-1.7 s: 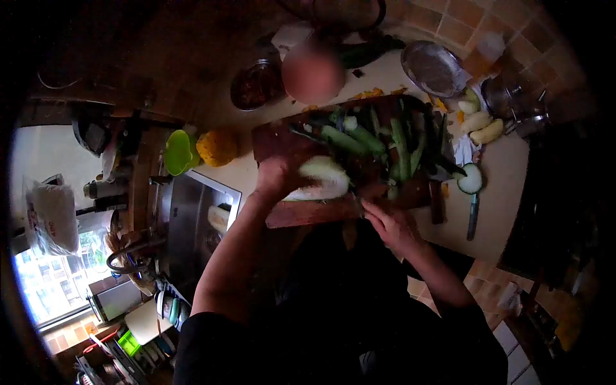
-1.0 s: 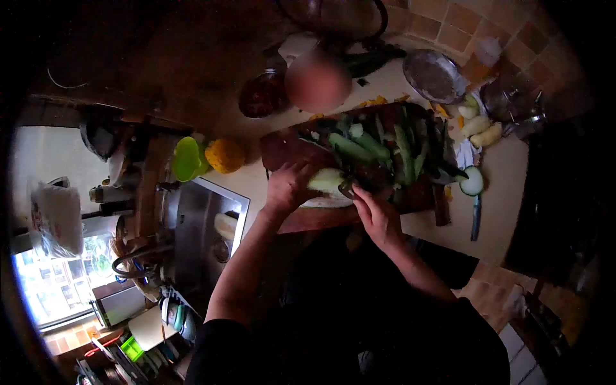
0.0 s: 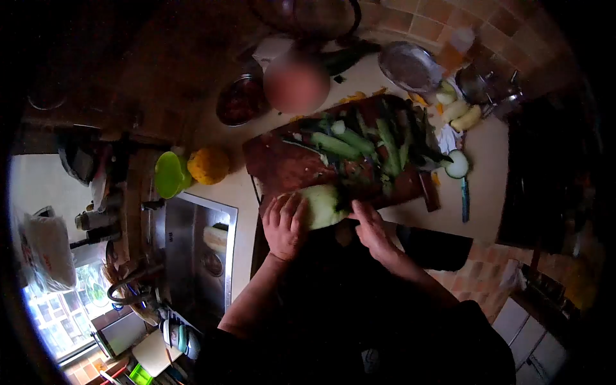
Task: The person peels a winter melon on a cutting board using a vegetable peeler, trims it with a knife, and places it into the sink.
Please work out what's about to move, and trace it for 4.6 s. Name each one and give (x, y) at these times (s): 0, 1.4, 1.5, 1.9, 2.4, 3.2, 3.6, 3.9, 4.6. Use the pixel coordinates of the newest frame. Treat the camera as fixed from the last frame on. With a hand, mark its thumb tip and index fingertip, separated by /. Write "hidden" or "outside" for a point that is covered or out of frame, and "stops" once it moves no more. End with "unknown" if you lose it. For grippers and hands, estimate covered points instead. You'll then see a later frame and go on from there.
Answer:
winter melon half: (312, 208) (275, 183) (277, 183) (303, 189) (312, 182) (296, 174) stops
vegetable peeler with pale handle: (353, 214) (312, 179) (313, 178) (349, 186) (368, 173) (328, 198) (300, 149) (301, 160) (306, 172)
left hand: (305, 217)/(304, 199) (294, 197)/(261, 160) (294, 197)/(263, 161) (303, 212)/(294, 157) (302, 192)/(303, 162) (275, 169)/(280, 163) (332, 191)/(281, 178) (319, 180)/(283, 177) (268, 162)/(257, 148)
right hand: (356, 202)/(352, 207) (289, 193)/(294, 166) (291, 195)/(295, 170) (333, 204)/(333, 186) (355, 177)/(357, 172) (315, 200)/(330, 189) (297, 152)/(296, 139) (300, 171)/(296, 155) (310, 186)/(303, 170)

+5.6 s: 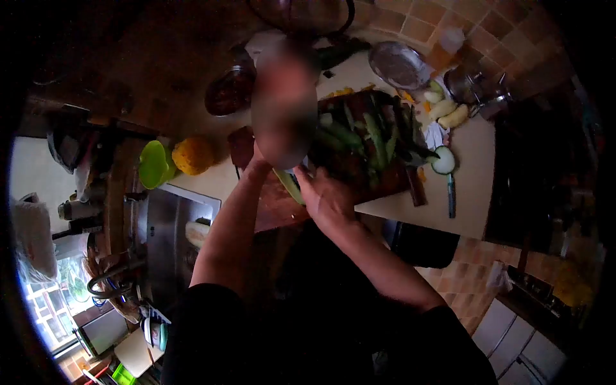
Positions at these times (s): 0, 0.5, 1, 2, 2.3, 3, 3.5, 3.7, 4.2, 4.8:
winter melon half: (291, 175) (303, 177) (281, 143) (298, 138) (282, 142) (288, 154) (297, 152) (295, 151) (286, 156) (308, 151)
vegetable peeler with pale handle: (302, 173) (325, 184) (295, 147) (315, 160) (297, 158) (297, 158) (359, 174) (322, 156) (347, 139) (342, 157)
left hand: (288, 130)/(284, 138) (292, 137)/(285, 137) (322, 192)/(286, 169) (314, 157)/(281, 154) (265, 155)/(256, 135) (290, 109)/(281, 126) (290, 108)/(282, 121) (283, 105)/(279, 120) (239, 112)/(264, 123) (277, 111)/(289, 114)
right hand: (311, 185)/(298, 164) (328, 197)/(319, 173) (301, 159)/(293, 139) (304, 175)/(315, 154) (296, 166)/(297, 156) (304, 166)/(303, 157) (353, 189)/(355, 166) (307, 163)/(322, 141) (328, 145)/(354, 126) (324, 170)/(334, 161)

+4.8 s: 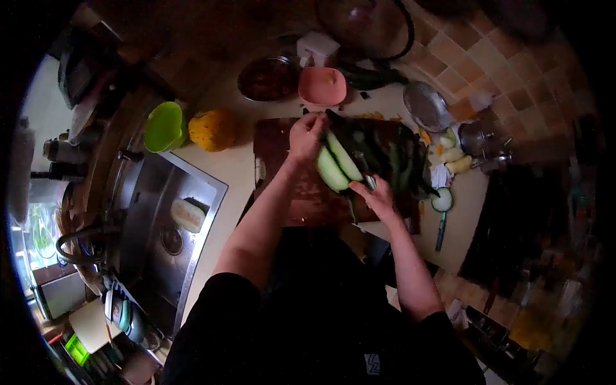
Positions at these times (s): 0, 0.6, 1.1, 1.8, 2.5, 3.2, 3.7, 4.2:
winter melon half: (336, 162) (340, 158) (342, 160) (344, 159) (366, 149) (380, 123) (340, 136) (298, 151)
vegetable peeler with pale handle: (369, 176) (347, 148) (346, 151) (352, 152) (354, 159) (421, 123) (392, 153) (331, 173)
left hand: (320, 115)/(327, 122) (322, 114)/(330, 122) (336, 123)/(334, 126) (323, 141)/(325, 128) (335, 169)/(335, 145) (371, 126)/(351, 120) (319, 129)/(307, 109) (282, 130)/(284, 109)
right hand: (351, 184)/(357, 177) (352, 160)/(349, 141) (352, 163)/(345, 144) (357, 167)/(352, 148) (361, 175)/(354, 155) (422, 122)/(423, 119) (398, 139)/(390, 138) (324, 167)/(331, 162)

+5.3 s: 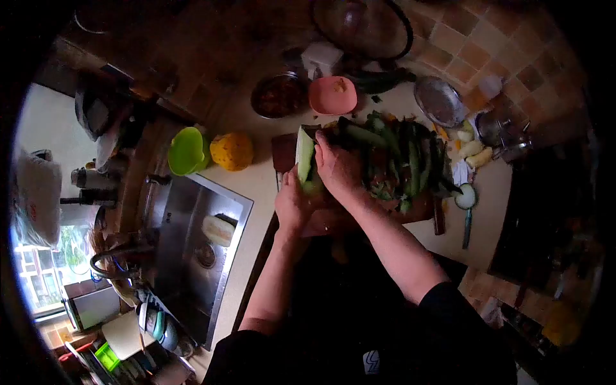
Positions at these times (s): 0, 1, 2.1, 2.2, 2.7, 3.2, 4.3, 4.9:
winter melon half: (308, 159) (306, 162) (323, 172) (320, 175) (318, 160) (320, 162) stops
vegetable peeler with pale handle: (321, 140) (316, 137) (359, 136) (352, 150) (364, 154) (349, 183) (339, 214) (403, 195)
left hand: (321, 193)/(301, 165) (325, 188)/(301, 166) (303, 201)/(305, 169) (299, 198)/(303, 167) (293, 170)/(290, 147) (314, 133)/(299, 125) (318, 152)/(301, 140) (309, 177)/(334, 171)
right hand: (318, 147)/(320, 135) (313, 143)/(313, 134) (353, 140)/(360, 128) (348, 154)/(355, 138) (337, 162)/(352, 155) (344, 172)/(348, 176) (344, 222)/(343, 208) (398, 198)/(412, 192)

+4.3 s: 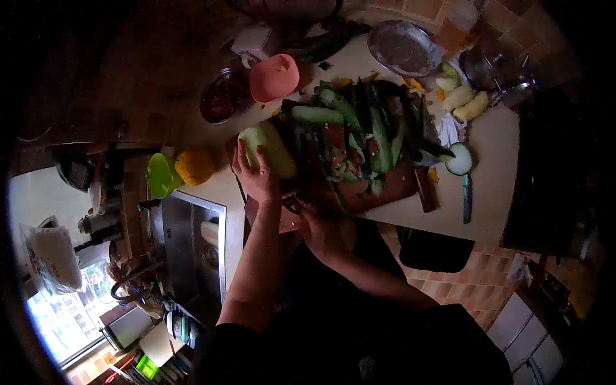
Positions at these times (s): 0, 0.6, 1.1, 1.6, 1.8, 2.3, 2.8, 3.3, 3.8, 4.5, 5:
winter melon half: (269, 152) (264, 160) (264, 162) (274, 169) (273, 169) (276, 170) (274, 171) (272, 168) (274, 170) (262, 176) (260, 187)
vegetable peeler with pale handle: (299, 209) (367, 178) (369, 159) stops
cleaver with wooden handle: (420, 164) (420, 164) (420, 164) (417, 156) (423, 140) (358, 133) (284, 179) (278, 154) (312, 138) (287, 203) (277, 189)
left hand: (259, 150)/(241, 142) (253, 180)/(276, 168) (267, 184)/(268, 141) (290, 187)/(262, 148) (286, 189)/(259, 151) (286, 187)/(259, 153) (279, 185)/(257, 156) (288, 192)/(258, 155) (284, 195)/(261, 157) (267, 204)/(243, 173) (275, 207)/(240, 174)
right hand: (303, 218)/(301, 203) (360, 181)/(377, 171) (418, 180)/(427, 171) (425, 182)/(435, 163) (436, 174)/(450, 157) (378, 206)/(395, 194) (317, 226)/(328, 212) (302, 195)/(316, 184) (331, 182)/(341, 176) (333, 248)/(334, 215) (316, 235)/(321, 212)

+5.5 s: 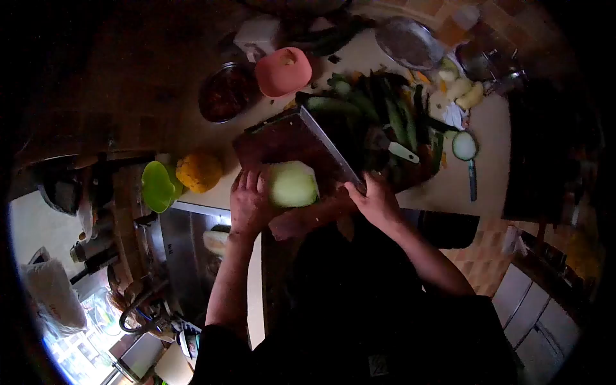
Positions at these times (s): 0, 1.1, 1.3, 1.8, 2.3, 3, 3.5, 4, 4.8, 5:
winter melon half: (284, 185) (298, 176) (296, 177) (292, 176) (285, 168) (246, 216) (233, 246) (258, 177) (311, 173) (308, 177)
cleaver with wooden handle: (325, 143) (309, 146) (357, 131) (374, 118) (373, 120) (373, 120) (373, 120) (373, 120) (411, 133) (376, 142)
left hand: (286, 202)/(267, 167) (310, 193)/(272, 179) (308, 197)/(272, 180) (300, 195)/(268, 160) (293, 173)/(259, 150) (239, 215)/(264, 190) (207, 252)/(223, 220) (228, 170)/(250, 152) (316, 159)/(296, 139) (380, 167)/(378, 153)
right hand: (345, 185)/(356, 178) (331, 181)/(345, 169) (366, 172)/(370, 180) (396, 149)/(406, 145) (310, 170)/(306, 170) (261, 228)/(268, 201) (246, 254)/(242, 251) (402, 180)/(414, 170) (422, 198)/(439, 183) (411, 212)/(418, 198)

